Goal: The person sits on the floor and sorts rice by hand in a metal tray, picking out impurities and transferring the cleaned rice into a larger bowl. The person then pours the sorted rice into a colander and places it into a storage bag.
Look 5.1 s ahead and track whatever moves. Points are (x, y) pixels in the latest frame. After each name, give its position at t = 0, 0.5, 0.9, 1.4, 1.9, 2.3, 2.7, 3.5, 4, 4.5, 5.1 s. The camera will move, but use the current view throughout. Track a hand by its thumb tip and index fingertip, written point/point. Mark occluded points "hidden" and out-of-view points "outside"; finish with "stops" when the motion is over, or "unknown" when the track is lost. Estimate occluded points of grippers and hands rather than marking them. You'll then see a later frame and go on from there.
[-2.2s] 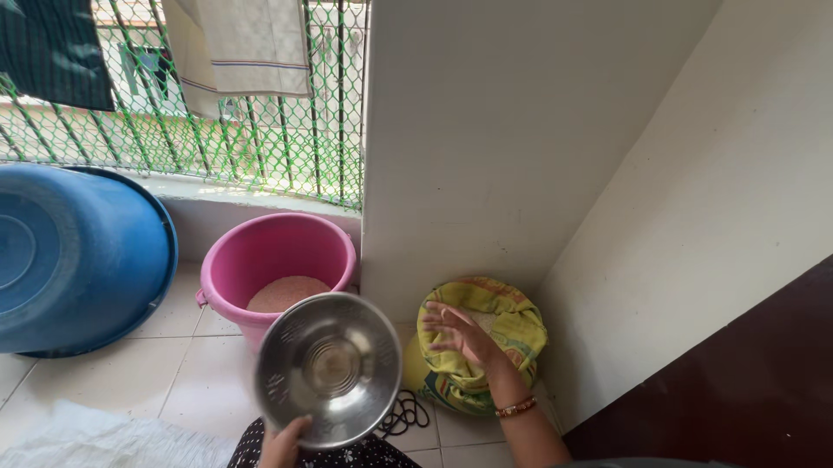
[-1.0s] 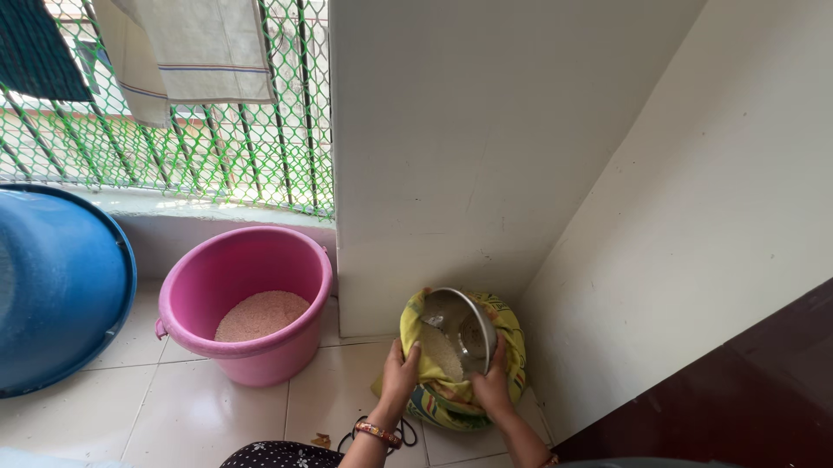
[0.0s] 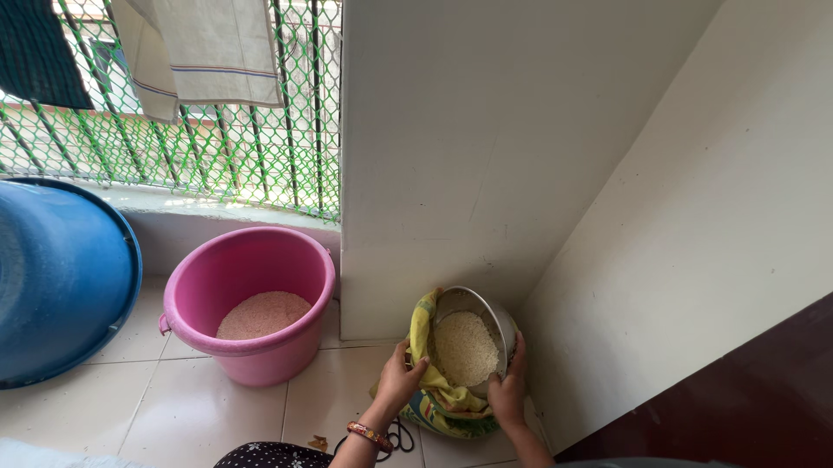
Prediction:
steel colander: (470, 339) (482, 341) (500, 331) (570, 338) (382, 338) (377, 317) (352, 346) outside stops
yellow rice sack: (454, 372) (458, 371) (461, 377) (701, 419) (701, 419) (701, 419) (701, 419) (701, 419) (366, 463) outside outside
left hand: (427, 359)/(410, 340) (430, 350)/(418, 332) (414, 385)/(404, 363) (368, 387)/(368, 373) (329, 366)/(321, 354) (304, 373)/(311, 359) (323, 412)/(320, 412) outside (313, 464)/outside (303, 465)/(291, 443) outside
right hand: (496, 370)/(522, 334) (497, 375)/(502, 361) (513, 366)/(523, 349) (592, 380)/(601, 360) (405, 350)/(399, 351) (405, 325)/(402, 326) (389, 332)/(388, 326) (267, 369)/(265, 347) (398, 366)/(402, 346) (437, 448)/(442, 426) outside

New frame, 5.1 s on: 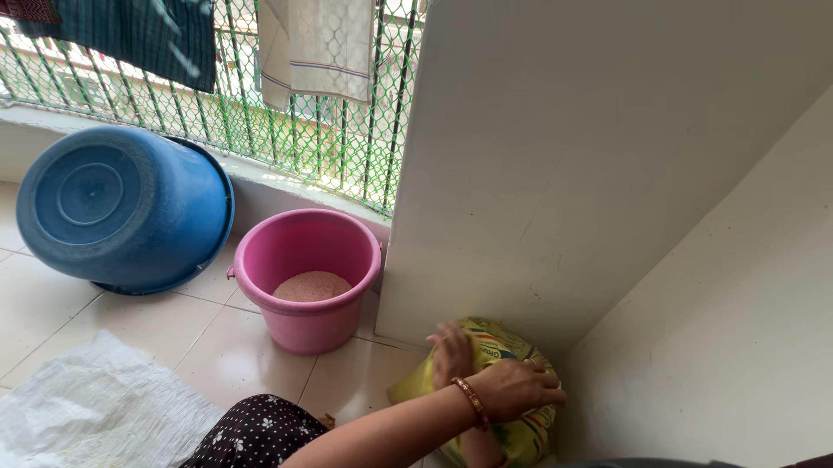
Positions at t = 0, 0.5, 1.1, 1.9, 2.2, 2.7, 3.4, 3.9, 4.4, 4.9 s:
steel colander: (234, 344) (234, 344) (331, 355) (310, 341) (286, 325) (264, 341) (263, 367) (268, 360) (267, 363) (268, 344)
yellow rice sack: (492, 387) (544, 448) (544, 448) (544, 448) (544, 448) (544, 448) hidden hidden hidden hidden
left hand: (532, 385)/(553, 393) (366, 431)/(374, 423) (334, 386)/(304, 375) (385, 448)/(379, 443) (350, 443)/(347, 436) (265, 386)/(258, 385) (211, 385)/(213, 380) (218, 381)/(219, 378) (225, 376)/(223, 376) (214, 365)/(213, 357)
right hand: (440, 348)/(440, 336) (626, 372)/(628, 374) (507, 352)/(509, 339) (352, 343)/(350, 314) (328, 326)/(328, 301) (308, 334)/(310, 312) (311, 342)/(316, 329) (311, 335)/(312, 326) (312, 333)/(315, 326) (310, 318)/(311, 313)

